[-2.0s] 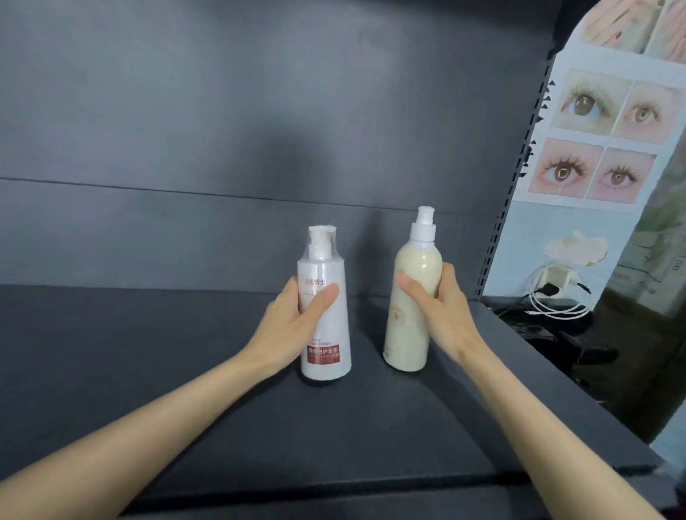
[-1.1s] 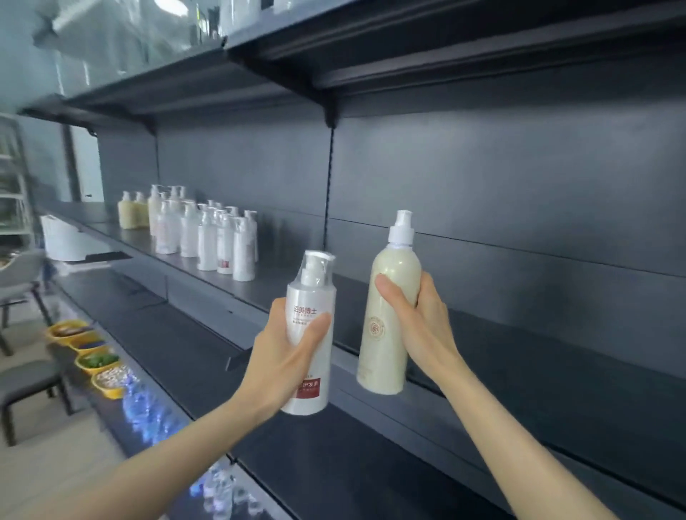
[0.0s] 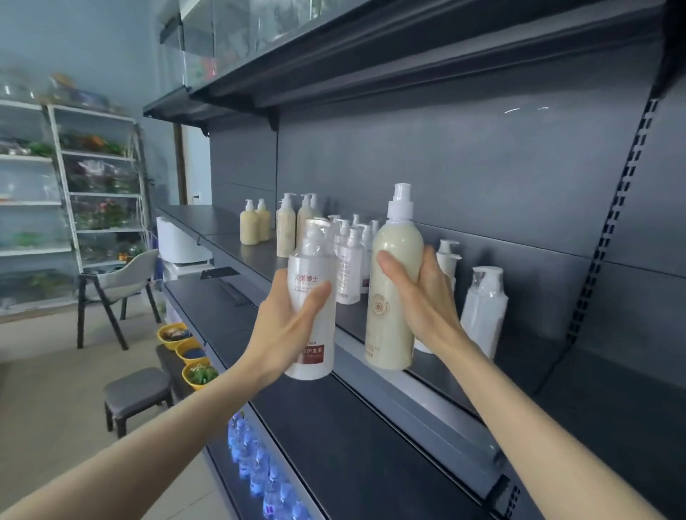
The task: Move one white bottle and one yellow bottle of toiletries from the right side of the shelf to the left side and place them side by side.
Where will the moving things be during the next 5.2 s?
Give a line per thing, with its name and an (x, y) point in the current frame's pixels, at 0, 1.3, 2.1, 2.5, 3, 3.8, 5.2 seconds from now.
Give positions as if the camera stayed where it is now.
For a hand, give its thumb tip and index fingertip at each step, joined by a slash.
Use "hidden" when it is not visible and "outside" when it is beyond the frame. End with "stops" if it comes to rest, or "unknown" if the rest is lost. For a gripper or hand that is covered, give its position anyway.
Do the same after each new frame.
white pump bottle with red label: (312, 303) (343, 280) (345, 283) (346, 285) (346, 285) (346, 285) hidden
tall pale yellow pump bottle: (393, 286) (346, 257) (309, 240) (245, 226) (250, 227) (270, 230) (272, 227)
left hand: (326, 279)/(315, 279) (334, 265)/(338, 258) (289, 261)/(302, 249) (241, 251)/(245, 237) (245, 246)/(250, 235) (262, 249)/(268, 239) (222, 227)/(229, 222)
right hand: (381, 251)/(395, 252) (337, 239)/(350, 241) (296, 217)/(315, 220) (229, 209)/(247, 207) (241, 217)/(256, 207) (264, 221)/(274, 210) (237, 226)/(249, 223)

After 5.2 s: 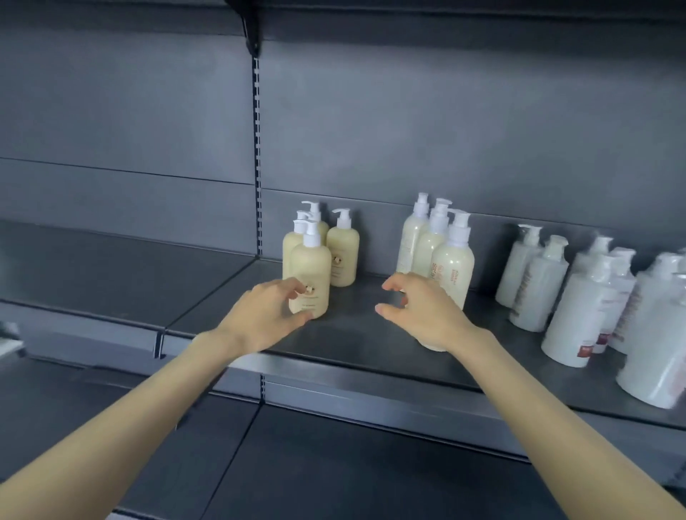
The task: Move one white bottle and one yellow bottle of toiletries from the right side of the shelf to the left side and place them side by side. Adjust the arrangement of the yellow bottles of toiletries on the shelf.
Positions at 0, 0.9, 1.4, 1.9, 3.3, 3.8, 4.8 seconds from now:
short yellow pump bottle: (310, 276) (310, 276) (310, 276) (310, 276) (308, 275) (342, 260) (342, 258)
short yellow pump bottle: (294, 254) (294, 254) (294, 254) (294, 254) (296, 258) (303, 257) (308, 254)
short yellow pump bottle: (342, 252) (342, 252) (344, 239) (346, 239) (346, 232) stops
left hand: (312, 310)/(306, 288) (297, 204)/(297, 198) (316, 207)/(321, 198) (317, 204)/(321, 201) (292, 254)/(295, 243) (309, 262)/(302, 241) (305, 277)/(299, 251)
right hand: (376, 301)/(380, 282) (336, 209)/(349, 202) (333, 210)/(332, 208) (345, 213)/(337, 207) (299, 275)/(310, 246) (332, 262)/(348, 235) (333, 272)/(352, 244)

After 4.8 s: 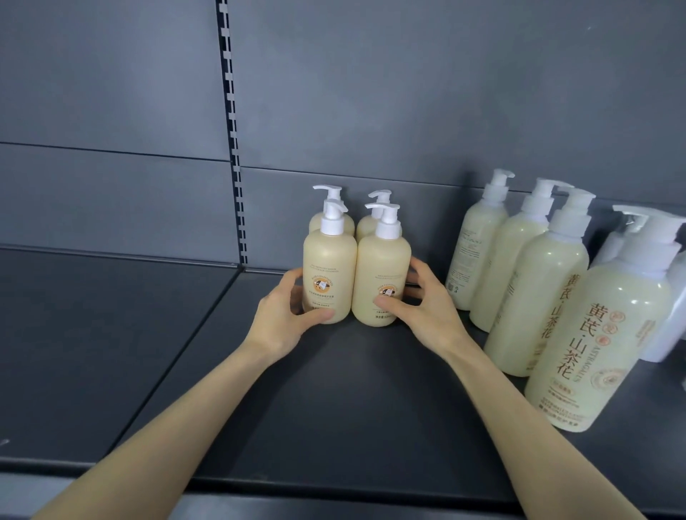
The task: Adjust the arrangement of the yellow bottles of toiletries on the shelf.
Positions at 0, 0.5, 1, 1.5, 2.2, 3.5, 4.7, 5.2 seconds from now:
tall pale yellow pump bottle: (508, 263) (508, 263) (508, 263) (508, 263) (508, 263) (533, 229) stops
left hand: (332, 310)/(315, 267) (334, 308)/(314, 278) (335, 311)/(312, 281) (328, 324)/(315, 312) (477, 184)/(462, 138) (515, 169)/(514, 170) (486, 172)/(485, 169) (482, 172)/(483, 171)
right hand: (375, 299)/(395, 253) (375, 297)/(397, 251) (375, 297)/(398, 253) (400, 299)/(419, 265) (582, 148)/(581, 124) (547, 178)/(529, 181) (530, 190)/(526, 186) (534, 184)/(522, 180)

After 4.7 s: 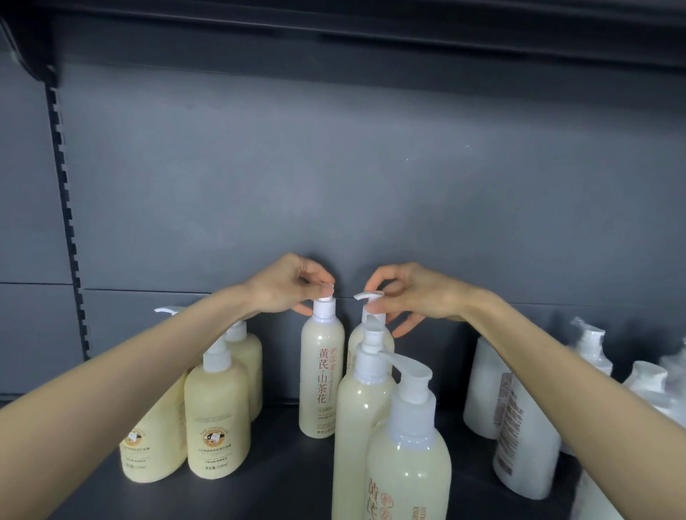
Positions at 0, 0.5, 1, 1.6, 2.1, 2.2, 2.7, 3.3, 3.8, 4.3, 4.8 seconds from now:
tall pale yellow pump bottle: (407, 472) (407, 472) (407, 472) (407, 472) (407, 472) (407, 472) (398, 496) (421, 450) (392, 399) (388, 385) (388, 385)
tall pale yellow pump bottle: (360, 431) (360, 431) (360, 431) (360, 431) (360, 431) (360, 431) (356, 442) (352, 444) (341, 402) (338, 390) (339, 389)
tall pale yellow pump bottle: (370, 348) (384, 340) (384, 338) (388, 339) (392, 347) stops
tall pale yellow pump bottle: (322, 368) (327, 362) (332, 359) (341, 360) (345, 401) stops
left hand: (331, 288)/(335, 282) (333, 285)/(337, 283) (336, 283)/(340, 280) (343, 285)/(347, 282) (348, 294)/(351, 297) (343, 323)/(347, 322) (359, 453)/(360, 422) (367, 514)/(346, 434) (343, 454)/(325, 416) (339, 453)/(320, 423) (341, 457)/(318, 423)
right hand: (366, 308)/(367, 302) (385, 295)/(378, 290) (382, 301)/(371, 287) (384, 303)/(374, 288) (399, 296)/(394, 279) (405, 314)/(401, 302) (413, 505)/(405, 456) (420, 451)/(429, 394) (401, 399)/(403, 364) (391, 424)/(401, 386) (393, 424)/(405, 386)

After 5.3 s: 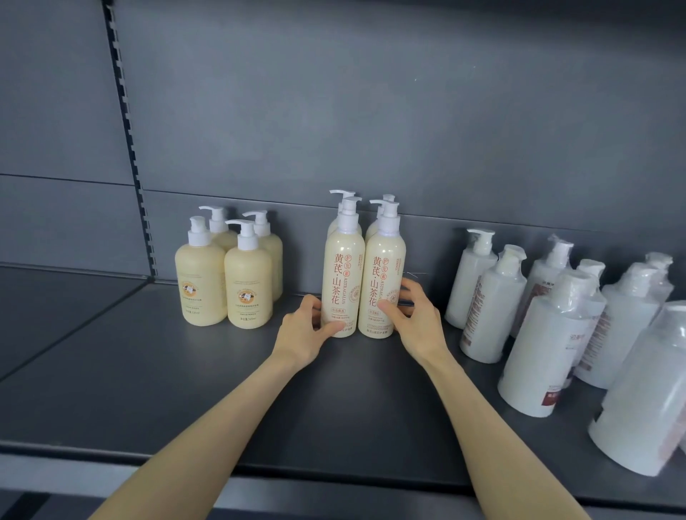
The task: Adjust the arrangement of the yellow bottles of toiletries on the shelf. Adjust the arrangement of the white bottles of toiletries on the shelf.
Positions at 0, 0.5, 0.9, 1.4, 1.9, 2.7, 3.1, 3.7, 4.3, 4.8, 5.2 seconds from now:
white pump bottle with red label: (471, 282) (471, 282) (471, 282) (471, 282) (471, 282) (471, 282) (476, 262) (472, 262) (470, 261) (474, 260) (470, 264)
white pump bottle with red label: (547, 281) (547, 281) (547, 281) (547, 281) (547, 281) (547, 281) (544, 275) (522, 272) (527, 272) (530, 270) (533, 271)
left hand: (342, 321)/(323, 305) (341, 324)/(324, 307) (328, 325)/(324, 323) (409, 253)/(406, 224) (523, 229)/(514, 201) (510, 233)/(500, 221) (494, 238)/(491, 234) (496, 233)/(475, 232) (482, 235)/(482, 230) (494, 240)/(489, 232) (486, 239)/(483, 236)
right hand: (379, 300)/(394, 275) (380, 302)/(394, 276) (390, 317)/(402, 296) (482, 250)/(487, 230) (601, 233)/(605, 211) (560, 233)/(556, 229) (548, 248)/(542, 242) (526, 240)/(519, 233) (538, 243)/(528, 236) (532, 242)/(537, 236) (526, 239)/(528, 233)

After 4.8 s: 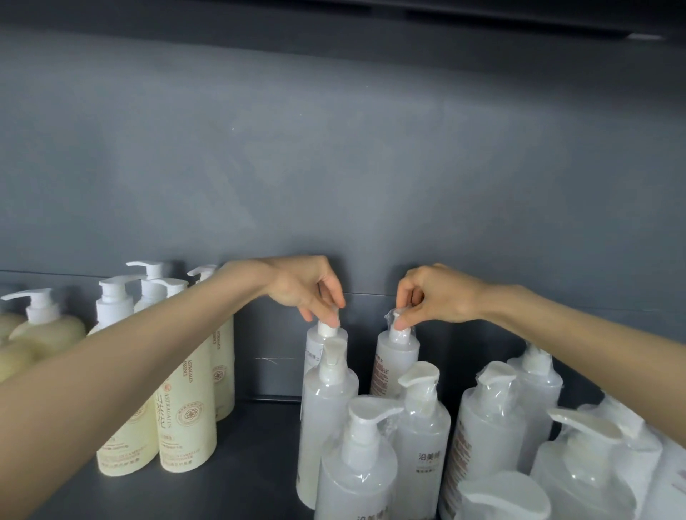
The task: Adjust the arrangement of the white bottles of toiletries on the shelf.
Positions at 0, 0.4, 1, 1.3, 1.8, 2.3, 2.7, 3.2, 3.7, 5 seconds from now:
white pump bottle with red label: (394, 359) (395, 361) (385, 361) (379, 359) (380, 361) (382, 359) (382, 361) (382, 361) (382, 361) hidden
white pump bottle with red label: (325, 422) (325, 422) (325, 422) (325, 422) (325, 422) (325, 422) (325, 422) (324, 428) (322, 410) (331, 394)
white pump bottle with red label: (419, 450) (419, 450) (419, 450) (419, 450) (419, 450) (419, 450) (419, 450) (415, 459) (407, 422) (385, 396)
left hand: (340, 322)/(344, 308) (334, 320)/(335, 315) (337, 315)/(338, 308) (343, 315)/(342, 308) (342, 316)/(343, 309) (346, 309)/(344, 308) (363, 307)/(359, 309) (366, 352)/(353, 353) (338, 336)/(345, 333) (344, 326)/(353, 322)
right hand: (391, 323)/(400, 313) (381, 320)/(390, 309) (378, 317)/(389, 318) (371, 315)/(386, 319) (376, 315)/(390, 317) (383, 324)/(377, 306) (417, 305)/(415, 295) (428, 401)/(405, 368) (404, 360)/(395, 348) (385, 337)/(381, 332)

